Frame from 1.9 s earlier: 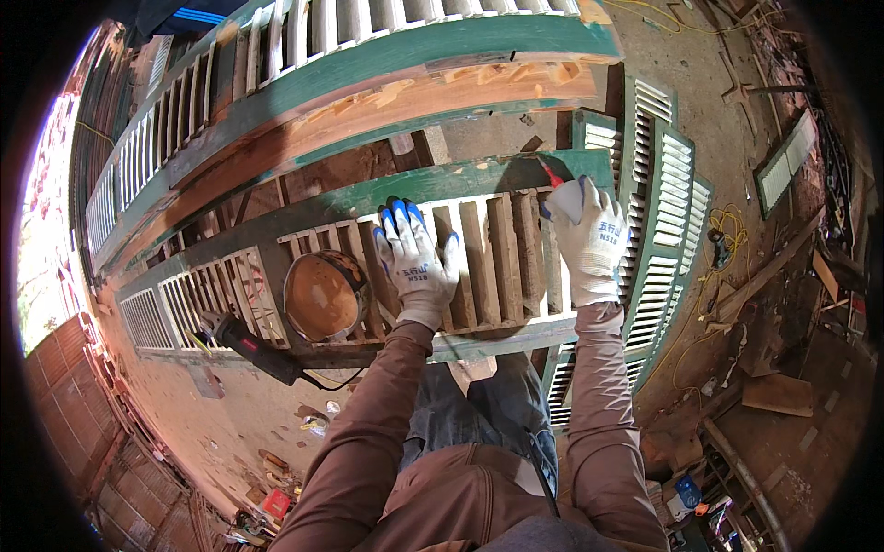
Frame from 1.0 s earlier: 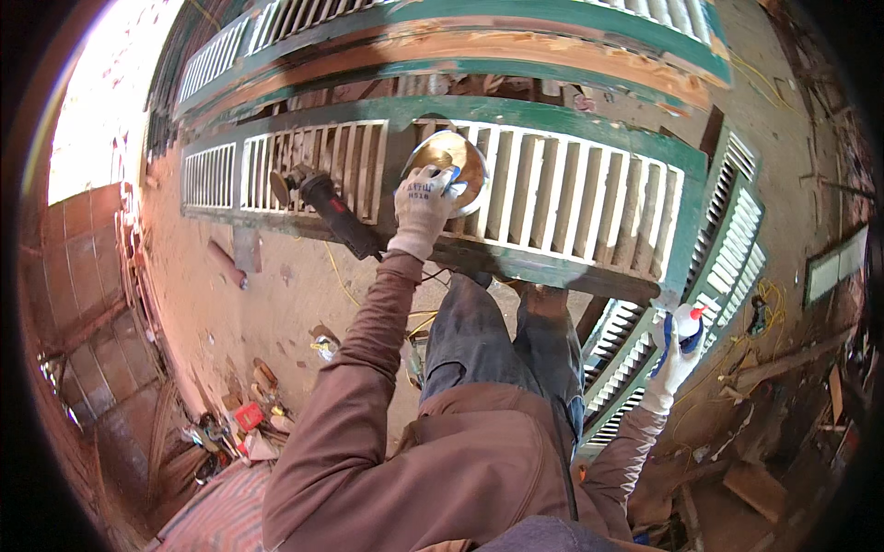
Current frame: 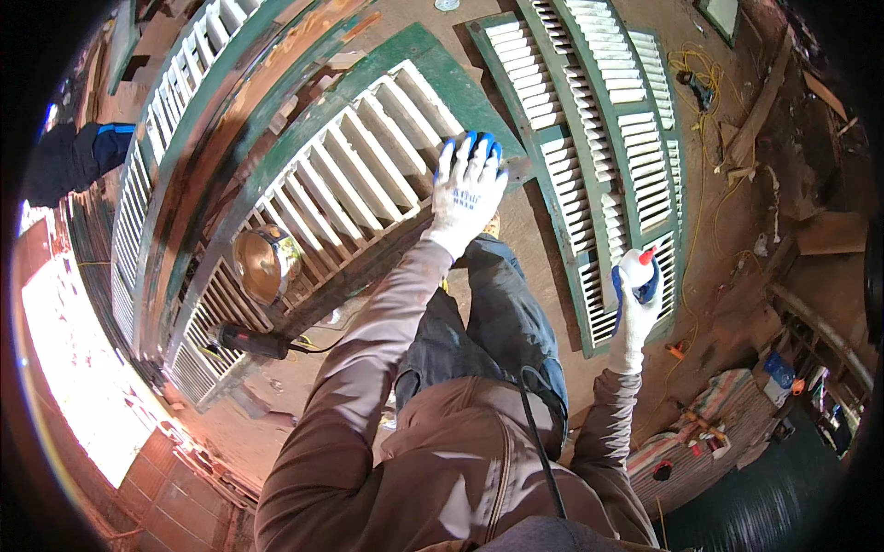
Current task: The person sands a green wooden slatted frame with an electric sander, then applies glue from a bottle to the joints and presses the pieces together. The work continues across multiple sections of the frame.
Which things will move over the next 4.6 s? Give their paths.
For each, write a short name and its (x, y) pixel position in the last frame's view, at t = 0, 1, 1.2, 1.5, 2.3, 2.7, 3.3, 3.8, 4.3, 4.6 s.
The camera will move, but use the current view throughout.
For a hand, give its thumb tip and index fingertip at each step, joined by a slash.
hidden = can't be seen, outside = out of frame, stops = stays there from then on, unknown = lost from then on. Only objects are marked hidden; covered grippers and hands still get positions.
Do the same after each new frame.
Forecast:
white glue bottle with red nozzle: (637, 270) (556, 208) (540, 198) (532, 196) (539, 188) (535, 147) (522, 277) (456, 320) (382, 317) (358, 346)
round metal can of sawdust: (265, 264) (265, 264) (265, 264) (265, 264) (265, 264) (265, 264) (282, 244) (312, 337) (358, 428) (326, 444)
left hand: (504, 180)/(494, 147) (512, 278)/(516, 236) (478, 301)/(474, 265) (467, 303)/(461, 272) (420, 284)/(406, 268) (302, 299)/(308, 286) (297, 256)/(303, 260) (325, 345)/(313, 326) (380, 435)/(381, 433) (344, 448)/(353, 445)
right hand: (618, 273)/(645, 253) (540, 220)/(572, 185) (525, 213)/(553, 174) (520, 210)/(547, 171) (519, 199)/(546, 158) (509, 160)/(530, 119) (500, 284)/(520, 254) (443, 334)/(450, 297) (385, 332)/(363, 301) (361, 359)/(343, 329)

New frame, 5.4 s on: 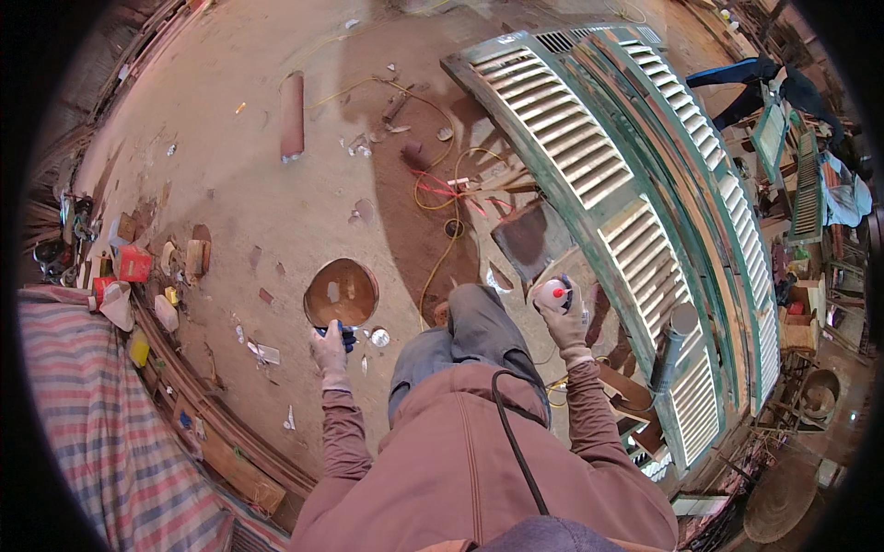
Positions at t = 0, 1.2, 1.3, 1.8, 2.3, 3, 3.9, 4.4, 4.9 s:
white glue bottle with red nozzle: (554, 295) (523, 198) (518, 212) (459, 206) (413, 173) (413, 168) (416, 163) (422, 142) (433, 116)
round metal can of sawdust: (341, 295) (500, 82) stops
left hand: (334, 319)/(332, 320) (490, 88)/(483, 69) (496, 92)/(500, 74) (511, 119)/(514, 123) (456, 73)/(460, 69) (445, 98)/(459, 76) (450, 107)/(467, 86) (447, 106)/(461, 84) (447, 114)/(469, 98)
right hand: (536, 301)/(561, 276) (504, 192)/(538, 192) (501, 201)/(534, 208) (444, 194)/(480, 207) (402, 164)/(433, 177) (402, 160)/(432, 173) (403, 154)/(434, 166) (408, 137)/(441, 142) (420, 112)/(451, 116)

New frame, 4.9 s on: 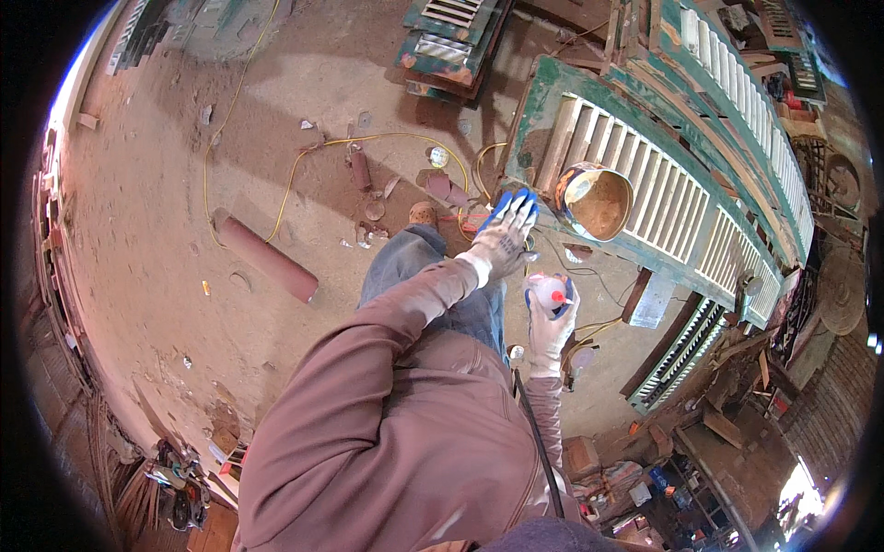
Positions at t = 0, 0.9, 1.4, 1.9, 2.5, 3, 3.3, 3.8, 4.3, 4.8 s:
white glue bottle with red nozzle: (550, 293) (556, 237) (547, 250) (521, 229) (527, 229) (527, 231) (511, 226) (527, 232) (534, 266) (575, 298)
left hand: (538, 253)/(537, 204) (517, 235)/(516, 189) (506, 242)/(523, 196) (436, 261)/(443, 231) (407, 239)/(400, 232) (399, 237)/(395, 230) unknown
right hand: (531, 294)/(565, 278) (530, 235)/(570, 228) (522, 249)/(560, 240) (502, 232)/(538, 220) (509, 230)/(543, 220) (511, 232)/(543, 225) (498, 228)/(531, 218) (512, 232)/(544, 225) (516, 266)/(543, 256) (560, 296)/(584, 290)

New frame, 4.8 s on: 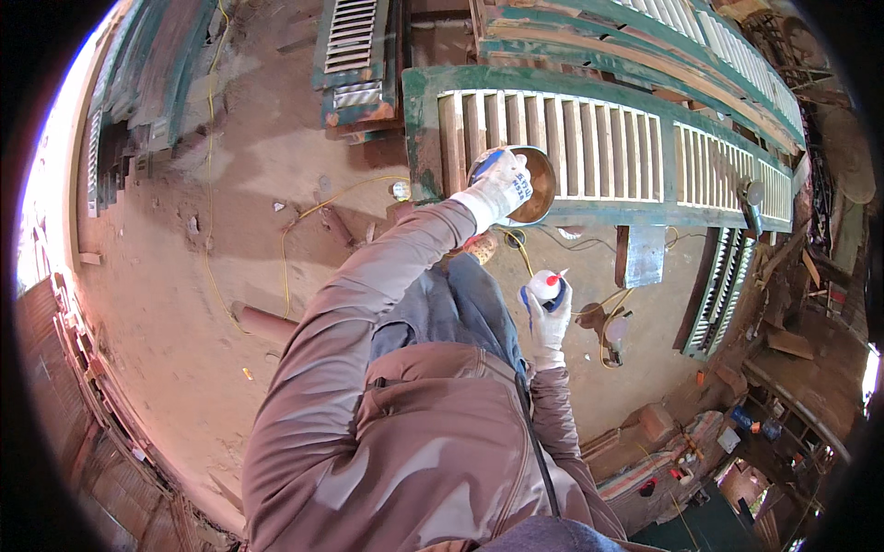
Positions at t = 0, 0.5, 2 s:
white glue bottle with red nozzle: (546, 287) (573, 279) (450, 193)
left hand: (503, 190)/(504, 190) (489, 162)/(487, 157) (457, 172)/(461, 122)
right hand: (527, 291)/(554, 275) (552, 282)/(580, 268) (426, 199)/(464, 180)

